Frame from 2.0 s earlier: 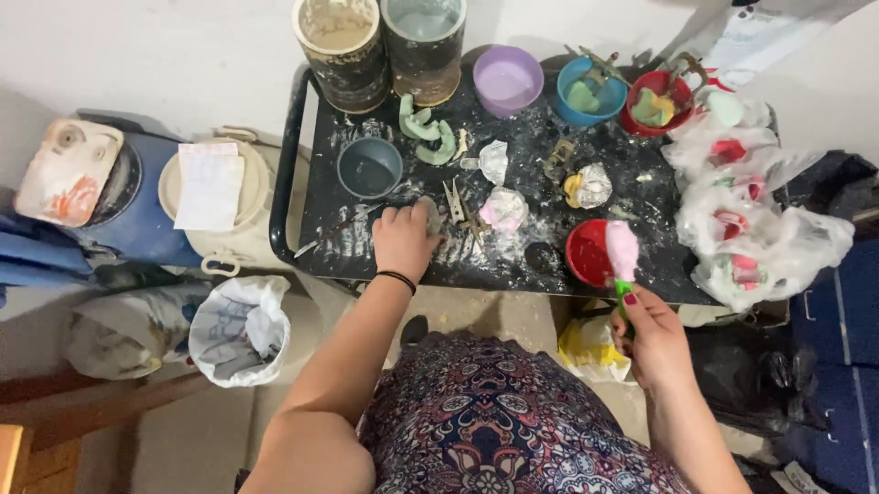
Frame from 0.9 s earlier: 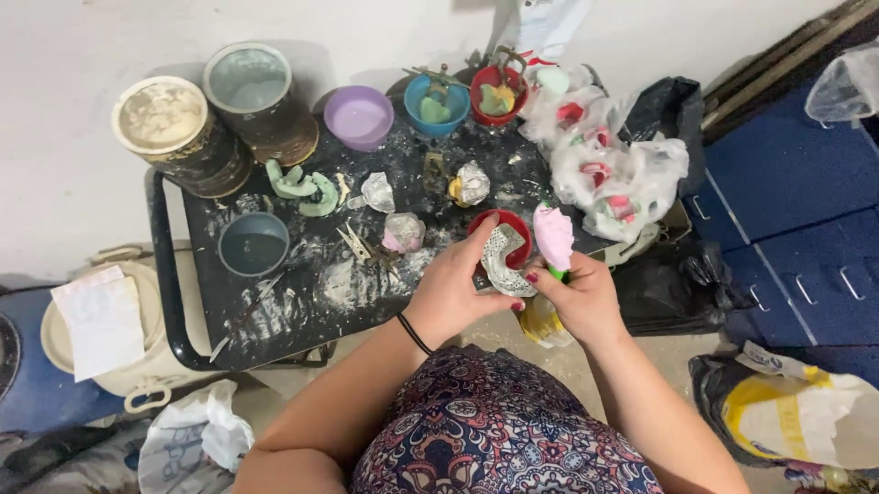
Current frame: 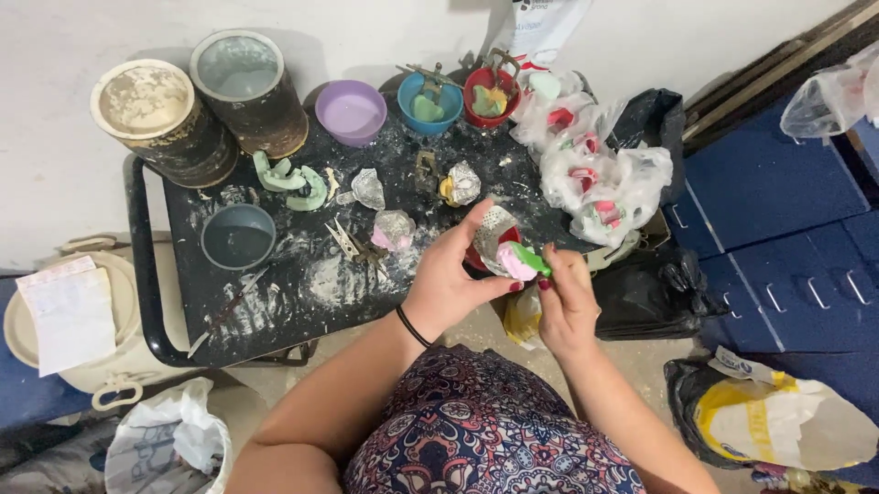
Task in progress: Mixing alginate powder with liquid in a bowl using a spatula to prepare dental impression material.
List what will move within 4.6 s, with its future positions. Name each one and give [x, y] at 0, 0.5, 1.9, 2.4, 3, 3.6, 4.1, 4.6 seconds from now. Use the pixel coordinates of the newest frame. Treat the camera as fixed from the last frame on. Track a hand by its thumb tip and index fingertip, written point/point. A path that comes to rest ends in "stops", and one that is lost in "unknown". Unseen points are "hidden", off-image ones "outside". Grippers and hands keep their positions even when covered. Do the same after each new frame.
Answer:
perforated metal impression tray: [494, 240] [489, 237] [487, 229] [483, 224] [482, 226] [483, 241] [475, 241] [467, 223]
green spatula: [536, 263] [533, 254] [532, 233] [530, 236] [506, 223] [519, 201] [542, 213] [514, 227]
left hand: [521, 283]/[487, 194] [514, 281]/[484, 200] [509, 277]/[477, 191] [506, 273]/[474, 184] [500, 273]/[470, 172] [500, 294]/[482, 193] [494, 292]/[466, 194] [471, 252]/[463, 186]
right hand: [543, 279]/[545, 250] [538, 282]/[541, 249] [560, 254]/[548, 225] [553, 256]/[543, 227] [554, 233]/[524, 208] [546, 217]/[531, 190] [569, 226]/[555, 205] [549, 258]/[533, 228]

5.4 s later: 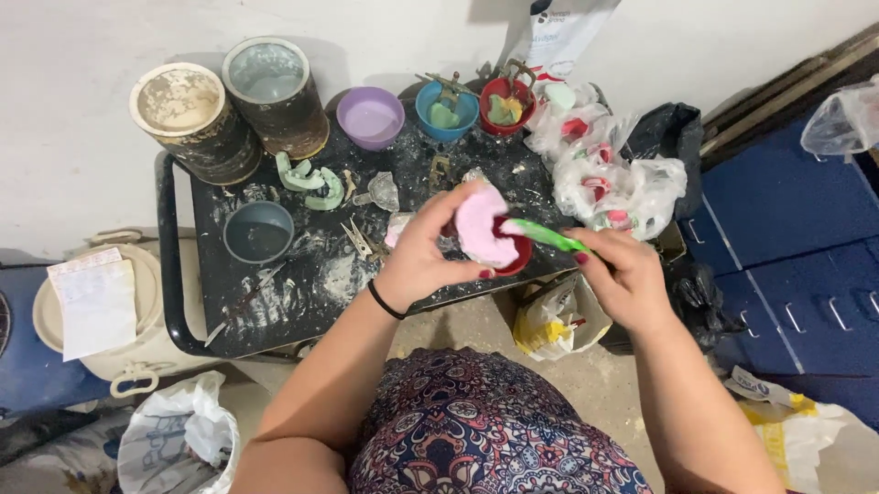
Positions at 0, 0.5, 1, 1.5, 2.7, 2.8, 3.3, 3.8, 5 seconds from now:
perforated metal impression tray: [481, 229] [485, 232] [464, 210] [477, 206] [510, 255] [518, 259] [481, 233] [477, 212] [439, 201]
green spatula: [552, 239] [542, 247] [533, 255] [533, 242] [568, 238] [566, 233] [549, 246] [530, 256] [502, 247]
left hand: [489, 268]/[473, 180] [485, 271]/[492, 195] [486, 248]/[456, 175] [494, 238]/[459, 166] [514, 305]/[521, 208] [521, 314]/[526, 213] [497, 281]/[486, 186] [508, 254]/[480, 177] [467, 235]/[428, 168]
right hand: [580, 254]/[565, 235] [571, 255]/[560, 240] [558, 279]/[548, 252] [558, 273]/[551, 243] [567, 255]/[576, 227] [559, 255]/[570, 224] [559, 269]/[561, 245] [536, 286]/[542, 258] [524, 264]/[510, 245]

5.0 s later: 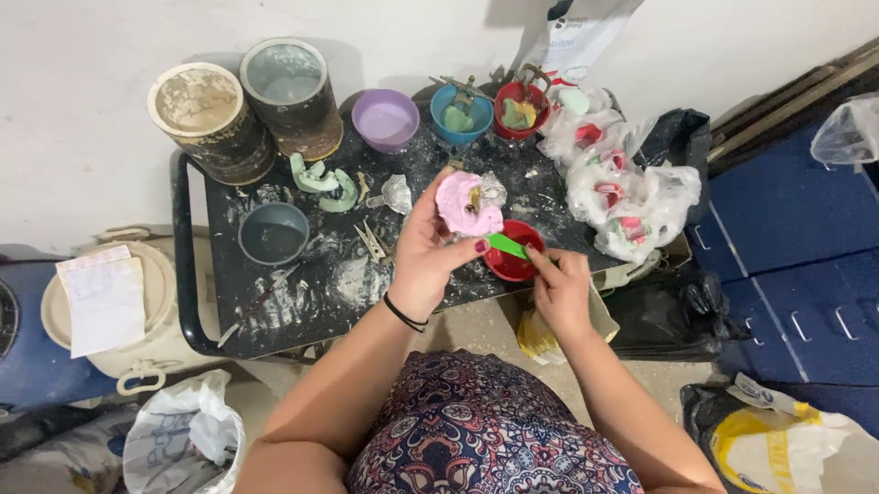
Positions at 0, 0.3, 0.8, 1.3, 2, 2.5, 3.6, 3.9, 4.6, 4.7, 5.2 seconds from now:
perforated metal impression tray: [464, 206] [479, 238] [468, 272] [616, 221] [629, 241] [667, 234] [678, 239] [661, 235] [552, 140] [532, 149] [500, 171]
articulator with yellow and green dental casts: [521, 106] [521, 106] [521, 106] [521, 106] [521, 106] [521, 106] [539, 100] [535, 85] [493, 145] [479, 151] [455, 163]
left hand: [492, 241]/[453, 172] [491, 289]/[476, 193] [457, 320]/[478, 221] [507, 264]/[503, 187] [503, 268]/[495, 261] [515, 146]/[526, 131] [550, 87]/[539, 79] [543, 56]/[534, 62] [464, 112]/[457, 90] [462, 128]/[450, 92] [438, 145]/[427, 106]
right hand: [541, 269]/[528, 250] [485, 287]/[521, 218] [457, 334]/[553, 228] [635, 262]/[679, 183] [665, 270]/[665, 199] [711, 262]/[685, 190] [717, 262]/[684, 204] [681, 262]/[684, 203] [542, 186]/[549, 104] [527, 193]/[527, 113] [505, 209]/[491, 133]

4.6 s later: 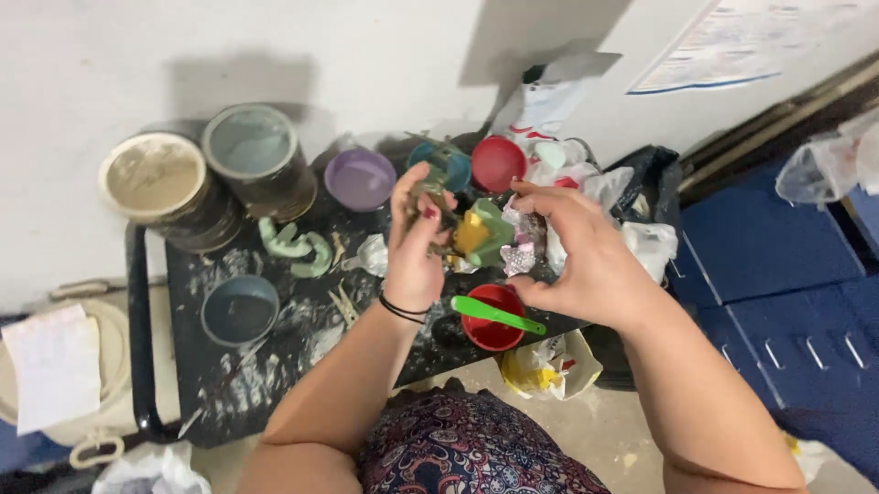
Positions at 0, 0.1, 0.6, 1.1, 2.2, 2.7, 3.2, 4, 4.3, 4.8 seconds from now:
perforated metal impression tray: [523, 239] [504, 252] [471, 276] [469, 275] [478, 268] [499, 278] [474, 277] [481, 269] [476, 261] [487, 269]
articulator with yellow and green dental casts: [464, 228] [449, 239] [421, 265] [420, 267] [443, 260] [482, 292] [469, 293] [473, 287] [463, 278] [475, 285]
left hand: [433, 201]/[425, 174] [431, 222]/[417, 183] [405, 251]/[393, 210] [403, 253]/[394, 213] [359, 218]/[417, 201] [430, 233]/[484, 244] [438, 233]/[487, 240] [444, 230]/[480, 237] [427, 226]/[456, 227] [438, 231]/[463, 233]
right hand: [516, 282]/[519, 206] [500, 292]/[496, 219] [478, 312]/[460, 241] [473, 311]/[459, 239] [494, 314]/[529, 255] [502, 326]/[582, 300] [491, 378]/[578, 309] [500, 412]/[574, 312] [464, 396]/[546, 304] [488, 409]/[564, 320]

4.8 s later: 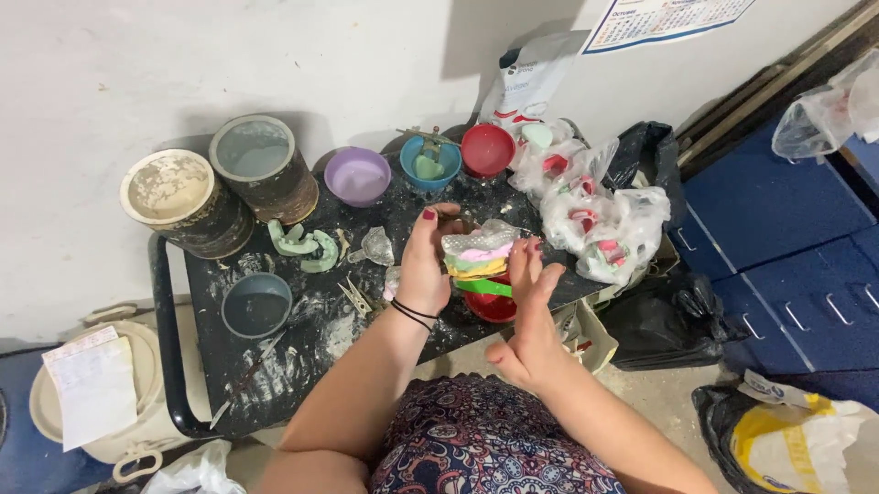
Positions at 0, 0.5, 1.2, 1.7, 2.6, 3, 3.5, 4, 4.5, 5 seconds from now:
perforated metal impression tray: [481, 242] [492, 237] [480, 239] [464, 278] [460, 331] [460, 317] [460, 313] [478, 280] [492, 250] [483, 243]
articulator with yellow and green dental casts: [471, 259] [469, 251] [445, 238] [445, 268] [463, 284] [455, 281] [454, 277] [449, 273] [470, 281] [463, 280]
left hand: [430, 210]/[455, 210] [430, 209]/[438, 211] [453, 228]/[415, 197] [462, 347]/[485, 222] [434, 317]/[517, 236] [464, 307]/[519, 221] [454, 296]/[513, 229] [466, 359]/[476, 227] [491, 362]/[486, 266] [501, 339]/[480, 259]
right hand: [486, 358]/[547, 266] [470, 355]/[538, 277] [541, 345]/[570, 251] [601, 281]/[548, 244] [587, 296]/[558, 316] [494, 394]/[501, 323] [487, 407]/[508, 349] [557, 361]/[556, 326] [520, 369]/[522, 320] [489, 379]/[502, 311]

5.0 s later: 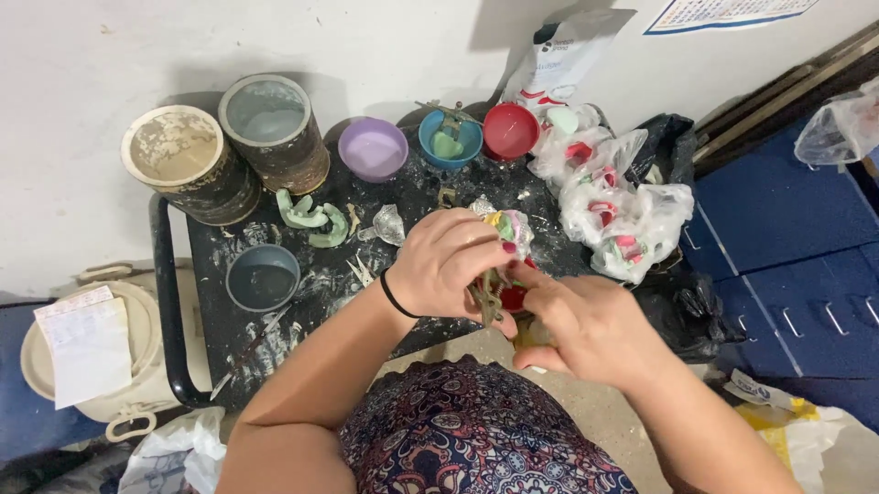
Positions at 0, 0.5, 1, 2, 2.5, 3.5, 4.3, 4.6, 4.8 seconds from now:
perforated metal impression tray: [516, 233] [504, 258] [453, 252] [491, 236] [492, 221] [498, 216] [500, 226] [496, 229] [492, 228]
articulator with yellow and green dental casts: [492, 272] [463, 249] [451, 240] [476, 236] [467, 231] [460, 224] [477, 254] [472, 255] [467, 251]
left hand: [525, 335]/[514, 251] [476, 301]/[453, 193] [396, 199]/[480, 173] [426, 197]/[474, 185] [421, 200]/[447, 185] [440, 196]/[435, 174] [526, 314]/[495, 230] [522, 308]/[482, 224] [517, 304]/[474, 223]
right hand: [510, 376]/[528, 306] [647, 320]/[616, 265] [586, 343]/[557, 239] [507, 343]/[569, 250] [470, 326]/[537, 248] [526, 335]/[552, 249] [543, 336]/[559, 211] [517, 332]/[521, 237] [553, 324]/[555, 212]

